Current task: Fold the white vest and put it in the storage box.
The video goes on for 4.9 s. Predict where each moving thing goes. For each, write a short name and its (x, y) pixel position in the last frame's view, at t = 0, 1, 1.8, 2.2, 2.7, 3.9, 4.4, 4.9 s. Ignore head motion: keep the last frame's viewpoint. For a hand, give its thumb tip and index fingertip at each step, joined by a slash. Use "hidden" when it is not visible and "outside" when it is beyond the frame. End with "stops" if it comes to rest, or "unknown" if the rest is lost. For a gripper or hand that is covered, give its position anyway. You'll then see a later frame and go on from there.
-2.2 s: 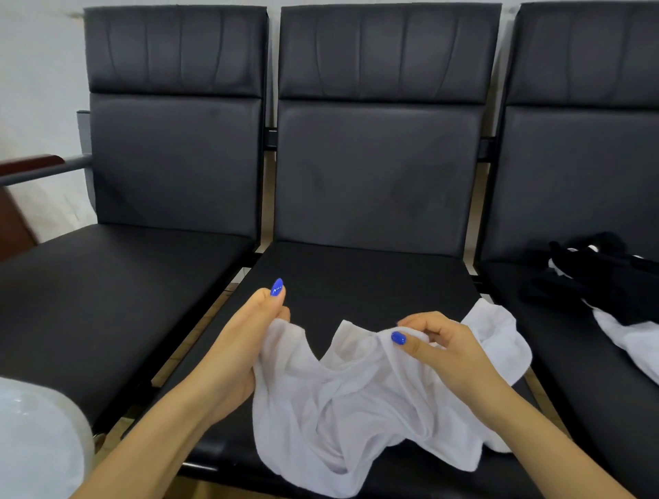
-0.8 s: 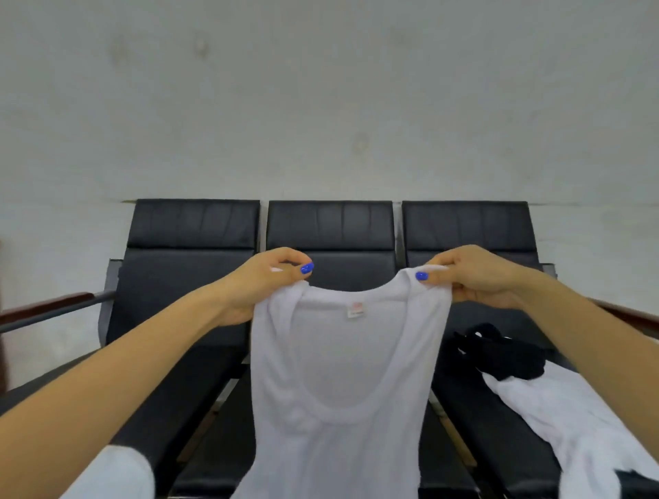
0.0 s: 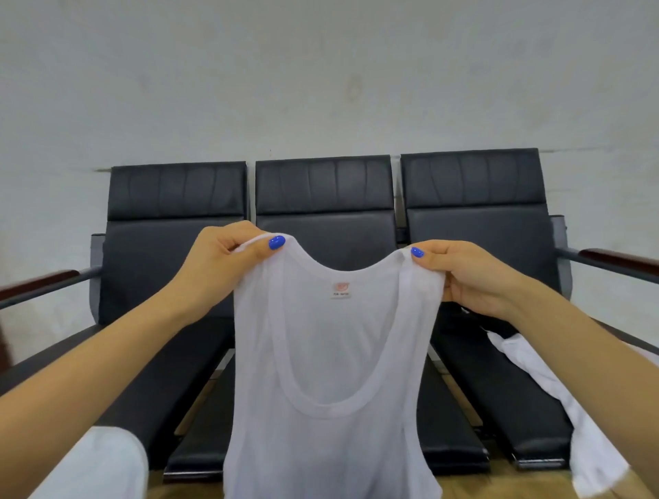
white vest: (332, 422) (336, 374) (327, 401) (332, 422) (328, 417) stops
left hand: (279, 237)/(283, 258) (297, 321)/(295, 320) (286, 329)/(289, 316) (264, 402)/(243, 404) (247, 381)/(243, 398) (249, 377)/(258, 361) (239, 379)/(232, 369) (247, 377)/(239, 380)
right hand: (411, 255)/(395, 256) (366, 312)/(368, 314) (365, 315)/(363, 307) (384, 372)/(403, 380) (383, 392)/(394, 402) (391, 369)/(389, 357) (419, 357)/(415, 349) (406, 364)/(408, 366)

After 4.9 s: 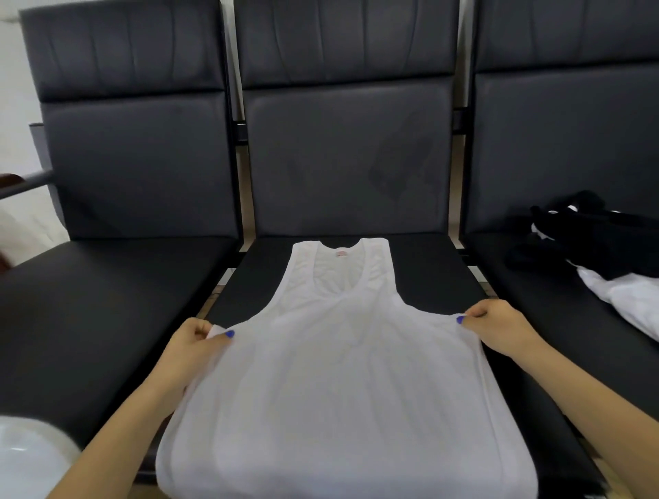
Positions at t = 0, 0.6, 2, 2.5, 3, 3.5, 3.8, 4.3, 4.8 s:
white vest: (345, 391) (341, 402) (353, 417) (360, 413) (359, 395) (363, 397) (360, 408) (354, 411) (348, 360)
left hand: (231, 334)/(220, 339) (229, 347)/(227, 337) (253, 367)/(234, 339) (227, 365)/(206, 376) (215, 326)/(213, 317) (215, 343)/(219, 320) (291, 374)/(279, 341) (275, 358)/(262, 324) (292, 272)/(294, 254)
right hand: (461, 318)/(462, 321) (463, 338)/(486, 346) (533, 430)/(548, 428) (467, 333)/(482, 349) (487, 309)/(479, 302) (506, 324)/(504, 311) (409, 328)/(411, 333) (430, 345)/(447, 310) (388, 276)/(395, 266)

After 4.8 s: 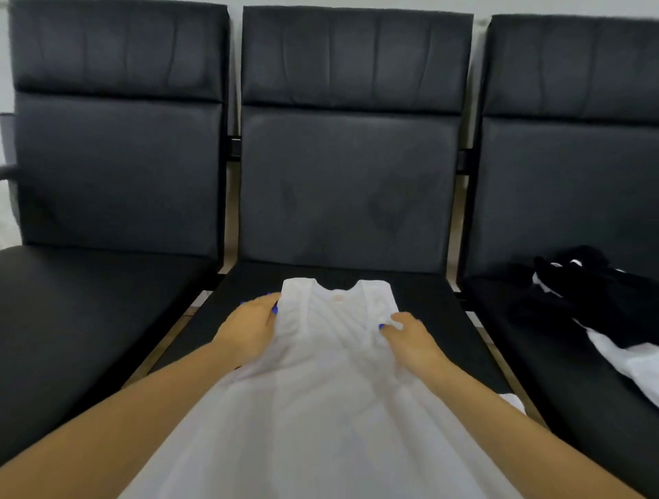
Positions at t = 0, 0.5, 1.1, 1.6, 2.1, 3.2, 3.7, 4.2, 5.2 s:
white vest: (329, 422) (339, 396) (337, 363) (339, 393) outside outside outside outside outside
left hand: (274, 308)/(278, 287) (303, 281)/(303, 283) (295, 247)/(290, 243) (248, 187)/(249, 181) unknown
right hand: (383, 323)/(390, 310) (381, 289)/(380, 285) (383, 244)/(384, 244) (431, 198)/(431, 200) (580, 462)/(558, 449) outside outside (479, 432)/(489, 422) (557, 458)/(534, 440)

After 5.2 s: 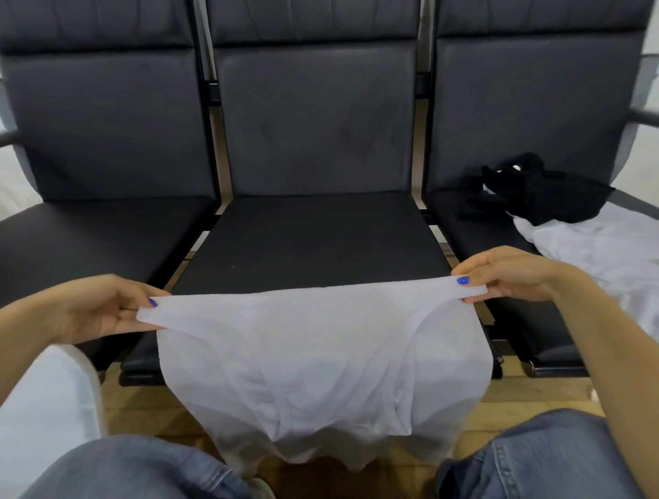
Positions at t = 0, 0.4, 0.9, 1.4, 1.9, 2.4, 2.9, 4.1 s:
white vest: (324, 360) (317, 303) (330, 275) (326, 238) (315, 221) (318, 239) (317, 241) (357, 285)
left hand: (150, 303)/(173, 294) (51, 176)/(63, 150) (88, 135)/(107, 112) (182, 161)/(184, 150) (189, 169)/(189, 158) (192, 263)/(195, 254) (181, 256)/(192, 246) (288, 274)/(303, 274)
right hand: (460, 284)/(449, 279) (531, 187)/(526, 182) (563, 123)/(545, 112) (458, 150)/(452, 143) (443, 164)/(442, 160) (442, 258)/(435, 253) (434, 261)/(424, 260) (478, 245)/(468, 243)

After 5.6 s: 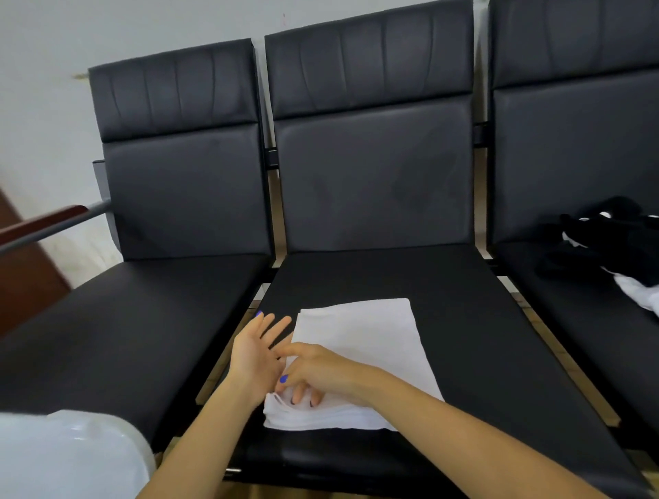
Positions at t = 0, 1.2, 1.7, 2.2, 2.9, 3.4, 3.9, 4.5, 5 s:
white vest: (358, 355) (361, 367) (314, 399) hidden hidden outside outside outside outside
left hand: (265, 317)/(277, 316) (344, 337)/(329, 316) (251, 353)/(234, 339) outside unknown
right hand: (281, 381)/(270, 352) (379, 343)/(382, 342) (343, 360)/(345, 347) outside outside outside outside outside outside

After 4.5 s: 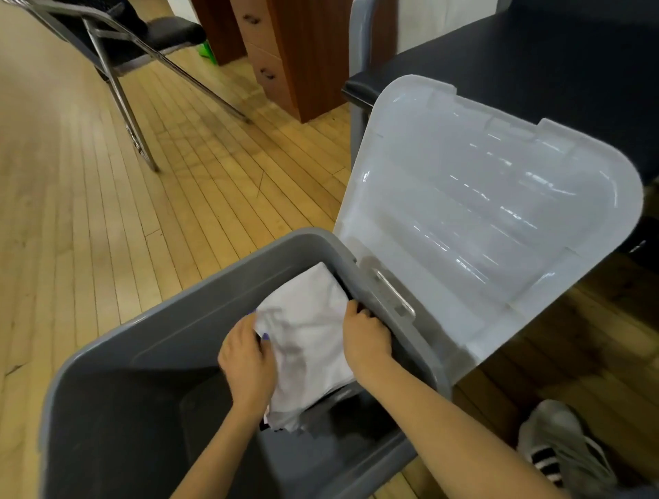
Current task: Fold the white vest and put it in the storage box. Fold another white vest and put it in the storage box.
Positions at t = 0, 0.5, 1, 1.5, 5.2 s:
white vest: (304, 340) (314, 336) (342, 361) hidden hidden
left hand: (262, 333)/(254, 311) (325, 297)/(328, 283) (533, 223)/(553, 197) unknown
right hand: (358, 329)/(362, 295) (372, 339)/(370, 317) (625, 191)/(593, 166) unknown

